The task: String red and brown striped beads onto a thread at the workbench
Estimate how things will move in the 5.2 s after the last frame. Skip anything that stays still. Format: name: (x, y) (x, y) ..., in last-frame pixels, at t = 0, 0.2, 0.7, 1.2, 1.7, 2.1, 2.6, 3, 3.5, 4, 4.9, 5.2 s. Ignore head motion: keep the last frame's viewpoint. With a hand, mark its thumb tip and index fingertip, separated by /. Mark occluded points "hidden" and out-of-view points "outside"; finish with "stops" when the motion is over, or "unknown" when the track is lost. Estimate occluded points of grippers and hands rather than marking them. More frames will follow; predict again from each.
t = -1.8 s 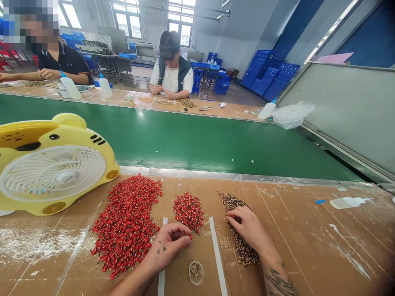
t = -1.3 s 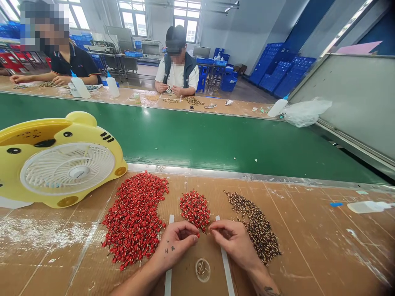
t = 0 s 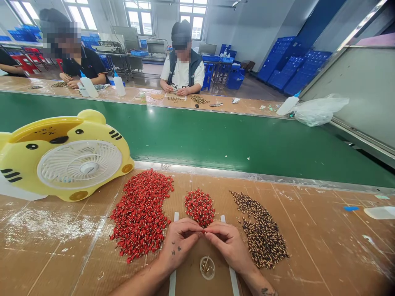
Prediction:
wooden toothpick: (207, 262) (207, 262) (207, 262) (207, 262) (208, 265) (207, 263) (207, 268) (206, 266) (214, 260) (211, 241) (210, 266) (210, 266)
left hand: (200, 234)/(205, 234) (201, 235)/(205, 237) (197, 227)/(200, 229) (177, 210)/(182, 208) (167, 216)/(169, 224) (165, 254)/(166, 262) (166, 254)/(171, 261) (206, 239)/(207, 238) (204, 237)/(202, 234) (205, 241)/(204, 239) (203, 239)/(201, 236) (202, 238)/(200, 235)
right hand: (206, 233)/(202, 236) (205, 234)/(203, 238) (205, 229)/(200, 230) (211, 237)/(207, 241) (206, 258)/(207, 261) (206, 256)/(208, 261) (210, 268)/(209, 273) (210, 265)/(212, 270) (222, 259)/(224, 263) (221, 241)/(219, 244) (238, 218)/(238, 224) (242, 220)/(242, 224)

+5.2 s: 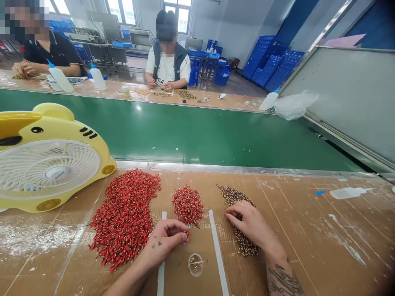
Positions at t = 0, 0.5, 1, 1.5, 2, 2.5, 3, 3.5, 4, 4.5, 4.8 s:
brown striped bead: hidden (215, 221) (193, 230) (191, 231) stops
right hand: (229, 213)/(229, 217) (217, 220)/(217, 224) (196, 230)/(193, 230) (192, 231)/(191, 232) (192, 232)/(191, 235) (192, 232)/(191, 234) (193, 232)/(192, 234) (193, 231)/(192, 233) (193, 233)/(191, 235) (191, 234)/(190, 238) (190, 231)/(189, 237)

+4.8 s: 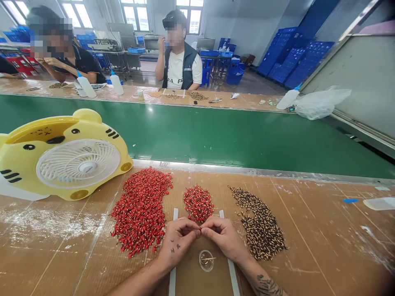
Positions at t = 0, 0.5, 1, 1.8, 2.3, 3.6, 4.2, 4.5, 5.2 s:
wooden toothpick: (209, 259) (209, 259) (209, 259) (206, 258) (206, 257) (204, 257) (212, 245) (208, 237) (206, 238)
red bead: hidden hidden hidden hidden hidden (190, 225) (195, 231) stops
left hand: (198, 231)/(201, 234) (192, 211)/(197, 212) (163, 217)/(167, 219) (163, 225)/(165, 233) (165, 224)/(167, 228) (190, 226)/(188, 223) (197, 231)/(195, 230) (199, 234)/(199, 235) (198, 234)/(198, 234)
right hand: (201, 228)/(201, 234) (209, 226)/(205, 225) (212, 244)/(209, 241) (213, 260)/(213, 259) (209, 257)/(213, 257) (206, 256)/(214, 264) (221, 244)/(219, 249) (216, 237)/(215, 242) (216, 235)/(221, 248)

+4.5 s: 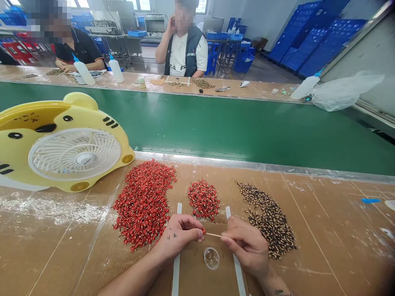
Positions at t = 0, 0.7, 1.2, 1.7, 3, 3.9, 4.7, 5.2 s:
wooden toothpick: (214, 235) (212, 235) (210, 255) stops
left hand: (205, 232)/(205, 233) (204, 232)/(203, 232) (201, 230)/(200, 227) (202, 230)/(200, 228) (204, 230)/(204, 232) (204, 232)/(206, 234) (201, 230)/(205, 232) (190, 202)/(198, 204)
right hand: (224, 237)/(223, 241) (223, 234)/(229, 247) (255, 208)/(253, 211) (250, 209)/(247, 214) (208, 231)/(210, 235) (207, 231)/(206, 233) (205, 232)/(204, 234) (208, 230)/(207, 237)

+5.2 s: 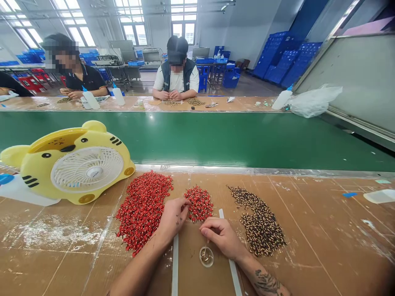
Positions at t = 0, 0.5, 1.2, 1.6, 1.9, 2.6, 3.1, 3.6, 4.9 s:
wooden toothpick: (205, 253) (205, 253) (206, 253) (206, 256) (205, 257) (205, 257) (208, 230) (206, 231) (205, 253)
left hand: (186, 206)/(193, 208) (160, 217)/(164, 220) (169, 219)/(171, 226) (174, 220)/(175, 227) (187, 224)/(191, 227) (196, 229)/(197, 227) (199, 232)/(199, 230) stops
right hand: (201, 229)/(202, 237) (203, 252)/(202, 248) (206, 249)/(206, 251) (206, 256)/(209, 257) (206, 258)/(208, 260) (207, 252)/(213, 259) (215, 229)/(215, 234) (213, 224)/(219, 236) (239, 205)/(237, 209)

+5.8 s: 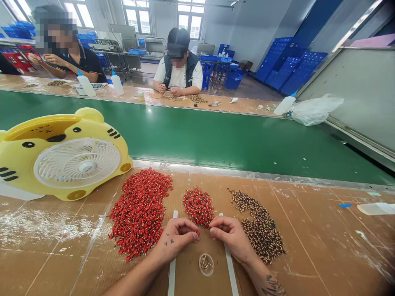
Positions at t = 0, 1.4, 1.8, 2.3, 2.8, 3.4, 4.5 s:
red bead: (198, 234) hidden hidden hidden hidden (195, 233) (194, 242)
brown striped bead: (209, 228) (201, 230) (200, 229) (184, 217) (184, 220) (192, 233) (192, 241)
left hand: (201, 236)/(199, 233) (196, 234)/(203, 236) (195, 232)/(200, 234) (183, 218)/(182, 220) (184, 221)/(183, 222) (189, 235)/(194, 237) (192, 246)/(196, 247)
right hand: (209, 230)/(210, 229) (202, 231)/(201, 235) (205, 228)/(204, 231) (200, 229)/(196, 229) (196, 226)/(197, 230) (195, 237)/(200, 238) (191, 246)/(199, 247)

